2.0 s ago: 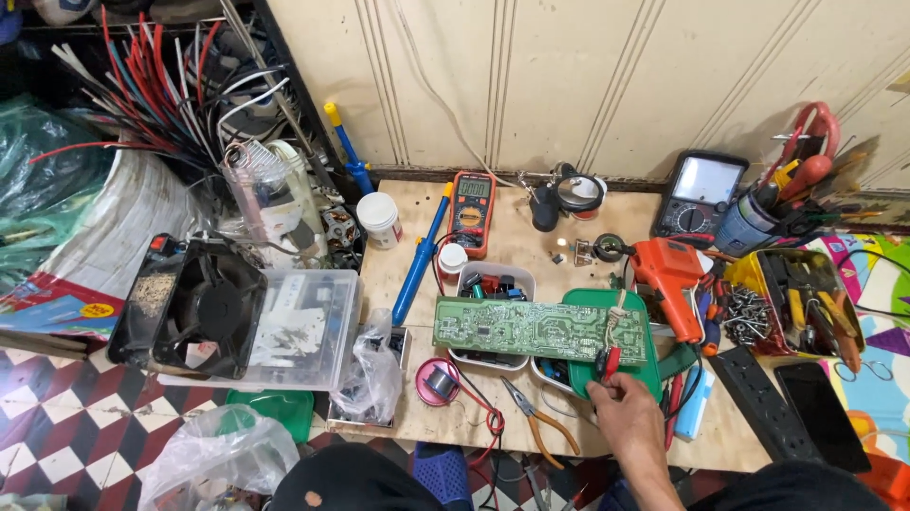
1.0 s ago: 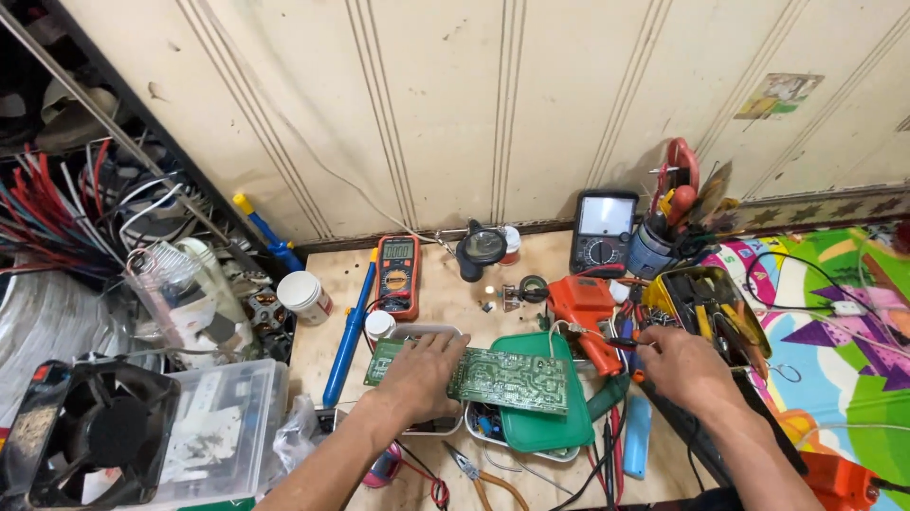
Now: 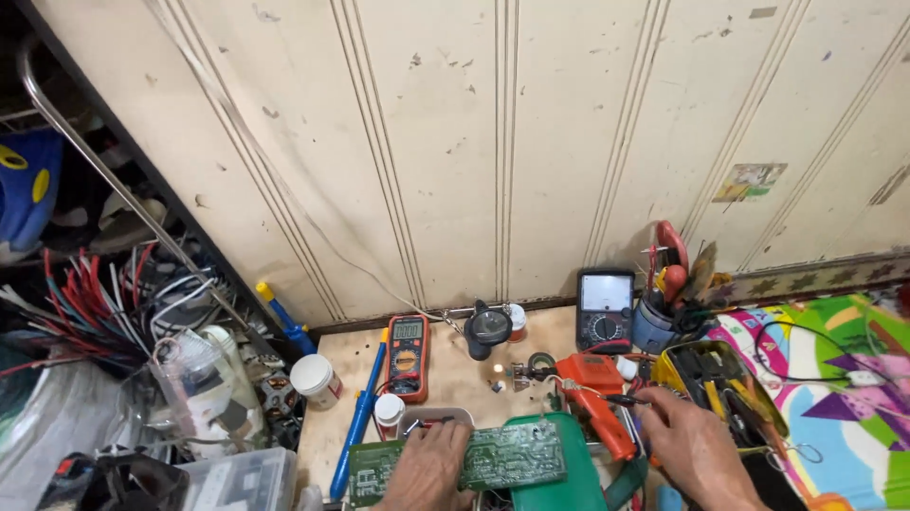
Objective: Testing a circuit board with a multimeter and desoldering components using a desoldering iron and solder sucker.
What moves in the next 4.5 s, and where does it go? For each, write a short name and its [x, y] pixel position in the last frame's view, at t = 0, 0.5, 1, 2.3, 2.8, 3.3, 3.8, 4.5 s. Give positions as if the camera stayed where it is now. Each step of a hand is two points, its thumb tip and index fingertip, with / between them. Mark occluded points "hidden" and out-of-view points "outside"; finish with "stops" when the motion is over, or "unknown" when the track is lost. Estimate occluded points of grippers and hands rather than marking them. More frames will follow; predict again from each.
long green and brown circuit board: [458, 460] [442, 453] [428, 468] [442, 488] [442, 485] [445, 492] [452, 491] [456, 479]
red and black alligator clip leads: [621, 400] [631, 432] [639, 471] [640, 485] [634, 495] [608, 490] [610, 508] [614, 499]
left hand: [474, 498]/[467, 436] [456, 460]/[454, 436] [433, 471]/[449, 457] [523, 414]/[510, 423] [505, 418]/[499, 406] outside outside/[344, 492] outside/[353, 459]
right hand: [640, 407]/[634, 403] [651, 439]/[657, 450] [663, 470]/[661, 472] [665, 475]/[650, 474] [658, 479]/[645, 477] [615, 482]/[616, 468] [582, 488]/[579, 467] [567, 466]/[563, 455]

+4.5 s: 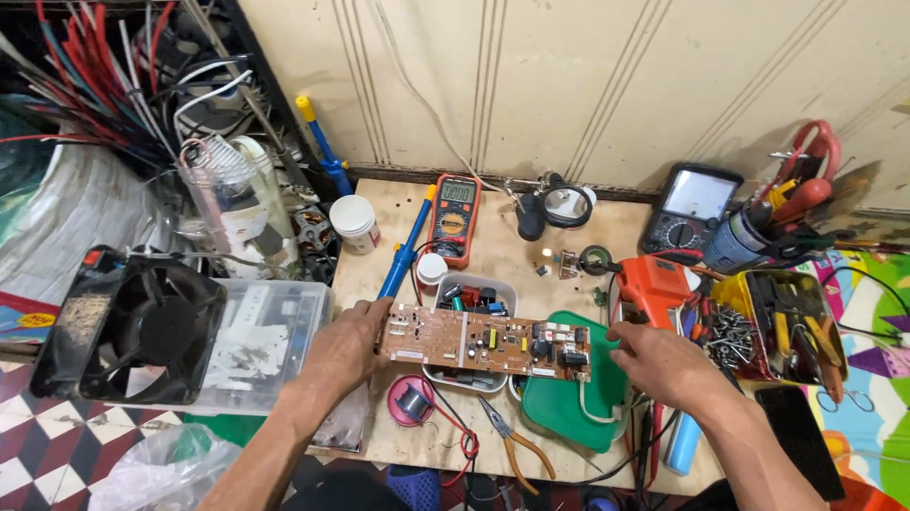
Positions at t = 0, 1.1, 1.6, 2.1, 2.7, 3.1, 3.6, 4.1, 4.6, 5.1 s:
long green and brown circuit board: [485, 342] [512, 347] [512, 347] [512, 347] [512, 345] [499, 341] stops
left hand: [385, 362]/[388, 304] outside [525, 464]/[509, 451] [520, 410]/[525, 398] [503, 325]/[488, 323] [470, 353]/[461, 345] [468, 405]/[466, 385] [454, 397]/[452, 373] [459, 393]/[460, 372] [451, 391]/[451, 374]
right hand: [617, 357]/[610, 346] [671, 369]/[662, 356] [672, 379]/[665, 367] [677, 380]/[669, 375] [698, 373]/[693, 379] [645, 382]/[644, 372] [641, 316]/[645, 319] [630, 322]/[635, 331] [646, 329]/[648, 341] [644, 328]/[645, 338]

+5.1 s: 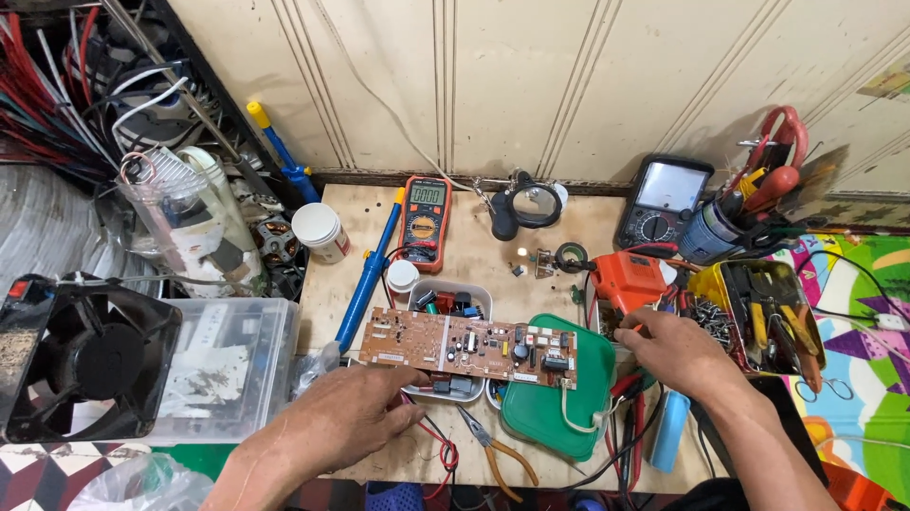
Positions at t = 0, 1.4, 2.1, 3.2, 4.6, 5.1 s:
left hand: [420, 409]/[422, 389] [411, 408]/[416, 389] [416, 408]/[431, 387] [420, 417]/[423, 391] [418, 414]/[423, 392] [470, 356]/[474, 332]
right hand: [620, 330]/[622, 339] [619, 329]/[619, 340] [621, 332]/[625, 344] [617, 331]/[617, 347] [618, 331]/[620, 345] [591, 323]/[591, 324]

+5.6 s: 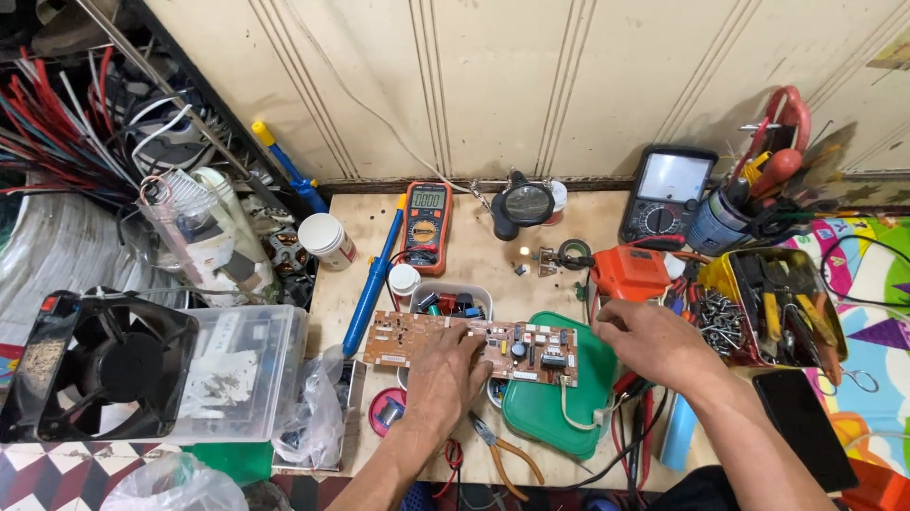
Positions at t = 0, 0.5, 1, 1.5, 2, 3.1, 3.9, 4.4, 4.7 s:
orange soldering gun: [630, 275] [630, 275] [633, 283] [632, 271] [731, 211] [877, 242] [830, 258] [813, 260] [811, 256]
left hand: [488, 362]/[480, 339] [487, 356]/[482, 335] [495, 348]/[487, 323] [491, 350]/[484, 323] [487, 348]/[482, 320] [541, 261]/[549, 258] [536, 218]/[541, 230] [537, 227]/[508, 225] [521, 257]/[515, 259]
right hand: [595, 322]/[601, 333] [602, 324]/[606, 334] [641, 299]/[672, 294] [621, 308]/[656, 290] [722, 245]/[714, 272] [769, 251]/[757, 278] [734, 267]/[716, 291] [724, 274]/[708, 299] [727, 272]/[713, 296]

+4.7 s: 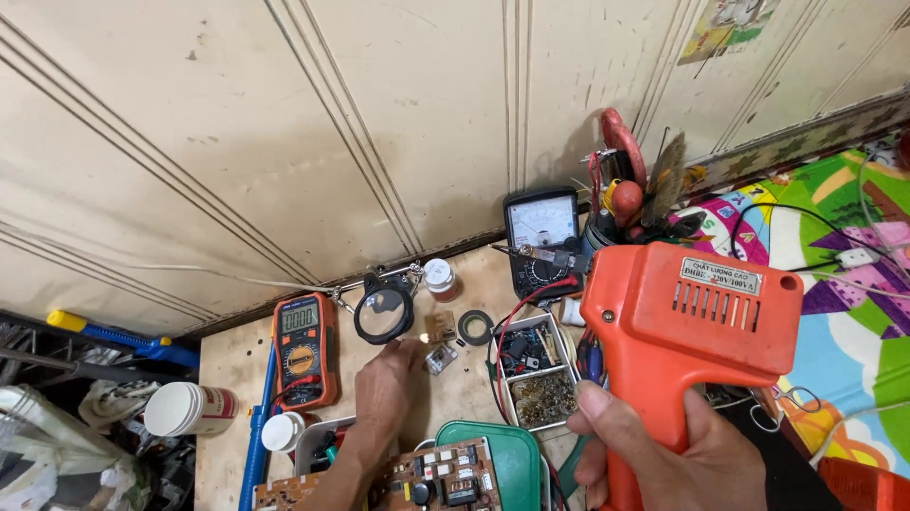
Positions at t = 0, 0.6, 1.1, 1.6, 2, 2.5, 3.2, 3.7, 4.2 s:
orange soldering gun: [671, 329] [651, 325] [639, 328] [632, 328] [632, 330] [627, 328] [611, 332] [619, 332] [608, 332]
left hand: [418, 353]/[414, 357] [433, 345]/[435, 345] [433, 380]/[428, 356] [433, 377]/[425, 359] [430, 378]/[425, 359] [441, 375]/[433, 352] [438, 360]/[437, 356] [417, 360]/[432, 354] [438, 358]/[439, 349]
right hand: [581, 385]/[576, 418] [573, 377]/[567, 404] [564, 375]/[559, 409] [561, 377]/[564, 399] [564, 378]/[566, 400] [562, 379]/[564, 397] [547, 381]/[554, 401] [554, 382]/[561, 398] [552, 386]/[557, 394]

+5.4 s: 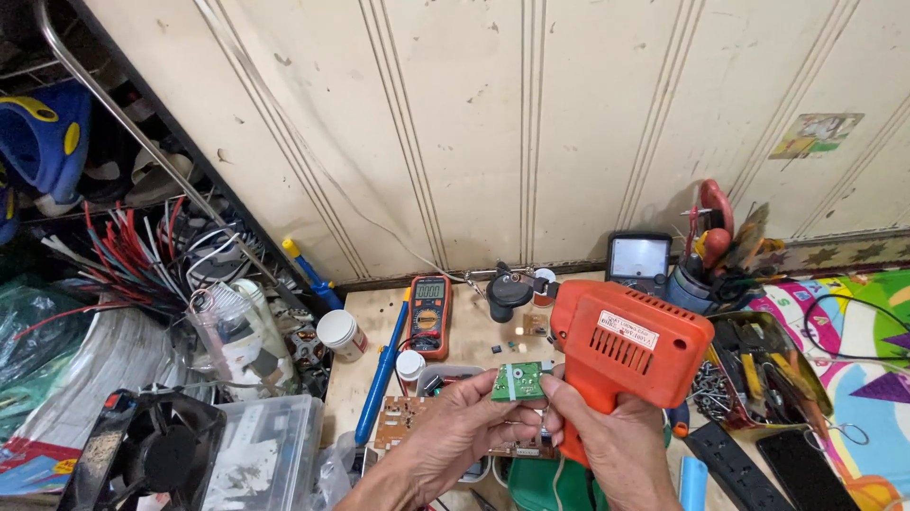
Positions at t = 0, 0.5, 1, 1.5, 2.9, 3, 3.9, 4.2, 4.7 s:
orange soldering gun: [620, 349] [600, 337] [595, 337] [583, 341] [617, 380] [582, 371] stops
small green circuit board: [518, 382] [513, 375] [513, 374] [506, 377] [386, 361] [386, 358] [391, 348] [401, 350] [420, 380]
helping-hands magnifier stand: [508, 294] [508, 294] [508, 294] [508, 294] [508, 294] [508, 294] [499, 280] [512, 345] [514, 372]
left hand: [522, 393]/[540, 379] [514, 391]/[526, 370] [512, 398]/[519, 371] [504, 379]/[508, 375] [378, 362]/[389, 351] [378, 358]/[389, 350] [381, 347]/[392, 342] [394, 353]/[402, 342] [414, 379]/[427, 369]
right hand: [548, 377]/[553, 374] [540, 365]/[539, 369] [540, 366]/[543, 369] [535, 375]/[536, 376] [618, 386]/[647, 386] [575, 361]/[610, 342] [498, 262]/[502, 245] [505, 316]/[504, 307] [508, 350]/[511, 333]

